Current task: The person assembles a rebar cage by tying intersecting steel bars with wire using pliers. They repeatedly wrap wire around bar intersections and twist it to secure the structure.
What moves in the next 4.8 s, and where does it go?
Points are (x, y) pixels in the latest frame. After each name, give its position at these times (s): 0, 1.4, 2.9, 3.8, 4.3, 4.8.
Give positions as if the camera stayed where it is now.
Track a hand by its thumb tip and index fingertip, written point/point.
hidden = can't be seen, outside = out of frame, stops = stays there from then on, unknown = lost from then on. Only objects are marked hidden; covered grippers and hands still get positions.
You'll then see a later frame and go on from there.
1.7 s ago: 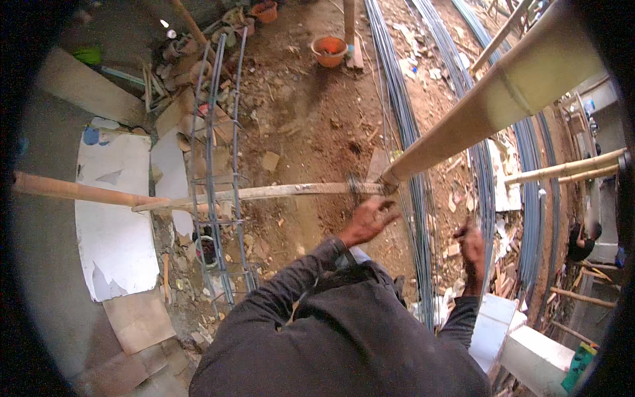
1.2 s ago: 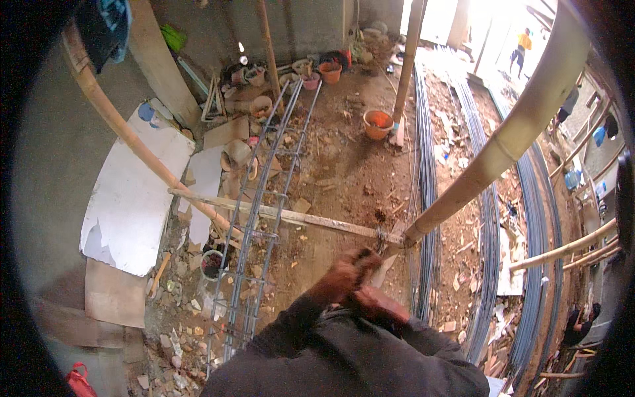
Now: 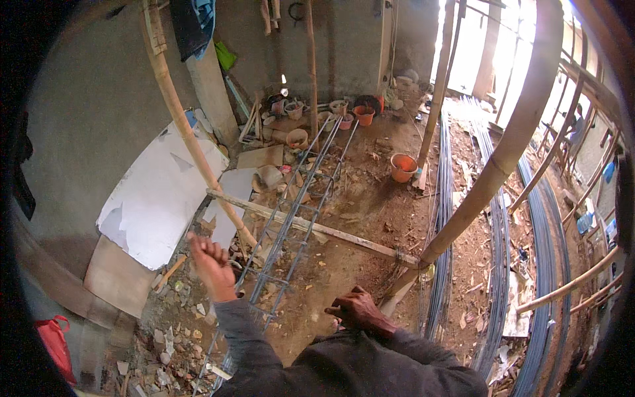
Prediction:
length of thin dark tie wire: hidden (328, 243) (352, 266) (297, 264) (264, 263) (252, 279)
left hand: (187, 234)/(202, 250) (327, 253)/(329, 252) (353, 274)/(353, 274) (303, 291)/(314, 295) (279, 307)/(292, 309) (262, 336)/(280, 337)
right hand: (331, 309)/(338, 306) (332, 240)/(330, 236) (355, 259)/(349, 260) (279, 213)/(277, 216) (235, 195)/(232, 191) (222, 202)/(224, 185)

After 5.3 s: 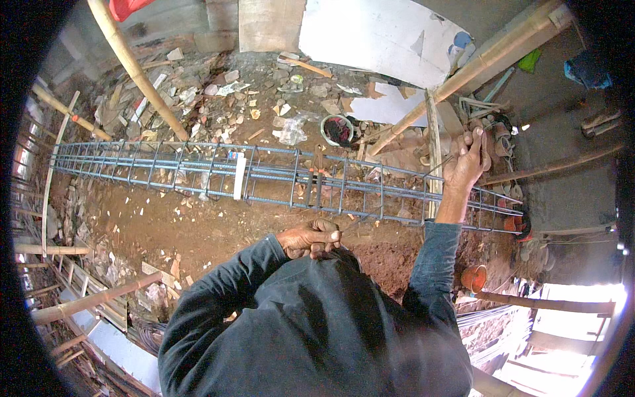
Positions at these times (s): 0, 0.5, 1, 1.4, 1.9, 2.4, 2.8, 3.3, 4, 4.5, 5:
steel pliers with orange-banded dark handles: (316, 176) (316, 176) (316, 176) (316, 176) (314, 176) (386, 181) (411, 196) stops
short flat white spacer stick: (239, 178) (239, 178) (239, 178) (238, 178) (237, 180) (295, 183) (320, 208) (314, 209) stops
length of thin dark tie wire: (399, 192) (373, 185) (326, 174) hidden hidden hidden (339, 214) hidden hidden hidden hidden
left hand: (338, 234)/(337, 244) (313, 220)/(306, 217) (282, 193)/(275, 176) (247, 185)/(236, 178) (242, 183)/(234, 181) (287, 196)/(284, 186) (321, 220)/(328, 204) (315, 219)/(317, 205) (315, 224)/(318, 207) (314, 215)/(316, 207) (312, 215)/(317, 204)
right hand: (480, 130)/(476, 127) (446, 135)/(445, 135) (388, 148)/(382, 144) (324, 160)/(340, 159) (301, 176)/(316, 172) (383, 164)/(397, 169) (403, 197)/(420, 196) (390, 199)/(402, 198) (335, 203)/(349, 206) (334, 202)/(348, 206) (330, 202)/(347, 209)

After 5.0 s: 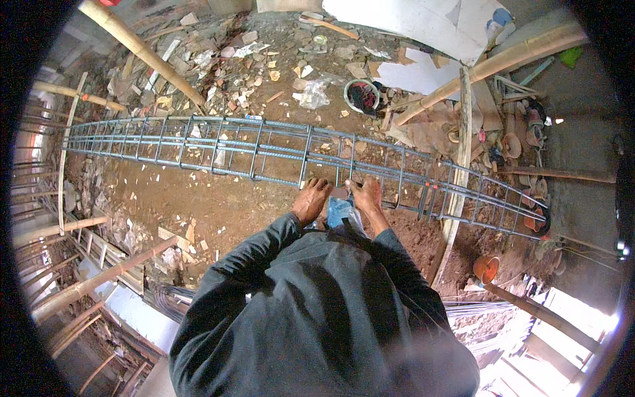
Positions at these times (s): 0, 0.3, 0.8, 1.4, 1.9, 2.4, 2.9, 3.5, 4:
short flat white spacer stick: (325, 190) (325, 189) (325, 189) (336, 182) (275, 155) stops
length of thin dark tie wire: hidden hidden hidden hidden hidden (331, 176) (321, 190) (325, 180) (333, 227)
left hand: (324, 195)/(330, 184) (322, 196)/(330, 185) (322, 195)/(330, 184) (325, 190)/(329, 178) (279, 160)/(268, 149) (315, 157)/(323, 157) (308, 164)/(318, 162) (316, 155)/(324, 154) (332, 216)/(335, 210)
right hand: (345, 182)/(362, 190) (345, 180)/(362, 192) (346, 181)/(362, 188) (354, 175)/(362, 176) (367, 180)/(365, 175) (341, 192)/(342, 185) (328, 198)/(326, 201) (331, 198)/(329, 193) (339, 242)/(341, 236)

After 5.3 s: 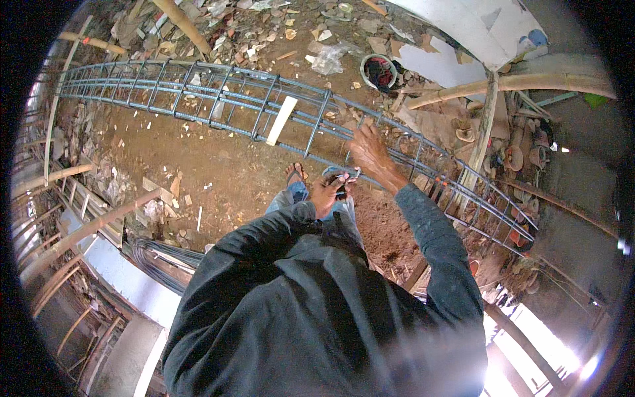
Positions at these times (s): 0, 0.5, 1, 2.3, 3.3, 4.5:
length of thin dark tie wire: (352, 167) (359, 176) (357, 183) (352, 181) (354, 179) (351, 176)
left hand: (343, 176)/(348, 177) (358, 181)/(357, 176) (355, 180)/(359, 174) (358, 181)/(361, 168) (344, 186)/(350, 179) (344, 184)/(342, 181)
right hand: (354, 151)/(354, 150) (366, 166)/(368, 161) (362, 191)/(361, 187) (357, 181)/(355, 179) (367, 173)/(368, 166) (356, 173)/(359, 173)

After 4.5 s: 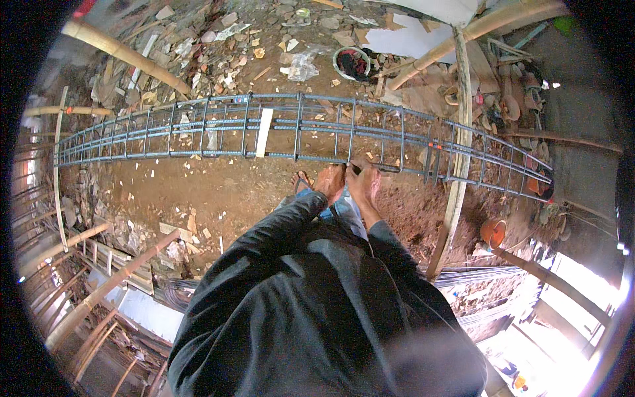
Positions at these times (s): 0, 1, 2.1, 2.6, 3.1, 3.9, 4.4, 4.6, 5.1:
steel pliers with orange-banded dark handles: (435, 151) (435, 151) (435, 151) (435, 151) (435, 151) (362, 203) (358, 195) (357, 196) (359, 203)
length of thin dark tie wire: (347, 167) (347, 170) (346, 171) (343, 173) (330, 178) (328, 176) (327, 174) (330, 176) (338, 178)
left hand: (344, 177)/(341, 175) (354, 181)/(357, 179) (393, 194)/(386, 171) (337, 204)/(334, 196) (310, 203)/(305, 199) (310, 191)/(305, 188) (311, 188)/(306, 185) (314, 185)/(310, 182) (331, 149)/(338, 152)
right hand: (350, 163)/(354, 162) (352, 172)/(347, 168) (354, 170)/(346, 169) (351, 166)/(344, 170) (417, 157)/(441, 153) (360, 211)/(360, 205) (354, 207)/(355, 199) (356, 208)/(356, 203) (355, 225)/(358, 211)

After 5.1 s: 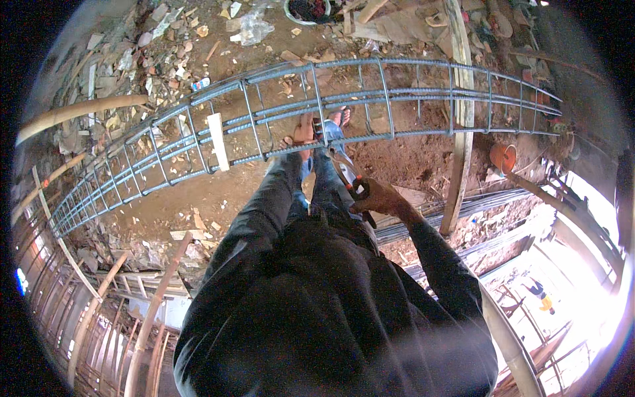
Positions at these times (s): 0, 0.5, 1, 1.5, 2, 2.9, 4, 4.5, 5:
steel pliers with orange-banded dark handles: (351, 179) (348, 178) (340, 177) (337, 185) (343, 181) (346, 180) (347, 176) (344, 183) (347, 182)
length of thin dark tie wire: (323, 145) (324, 154) (317, 157) (311, 155) (315, 154) (314, 157) (315, 157) (318, 157) (322, 155)
right hand: (352, 207)/(353, 185) (350, 190)/(353, 188) (340, 181)/(340, 174) (337, 201)/(331, 210) (347, 201)/(338, 198) (352, 194)/(342, 189) (356, 190)/(360, 178) (345, 193)/(349, 194) (350, 191)/(350, 192)

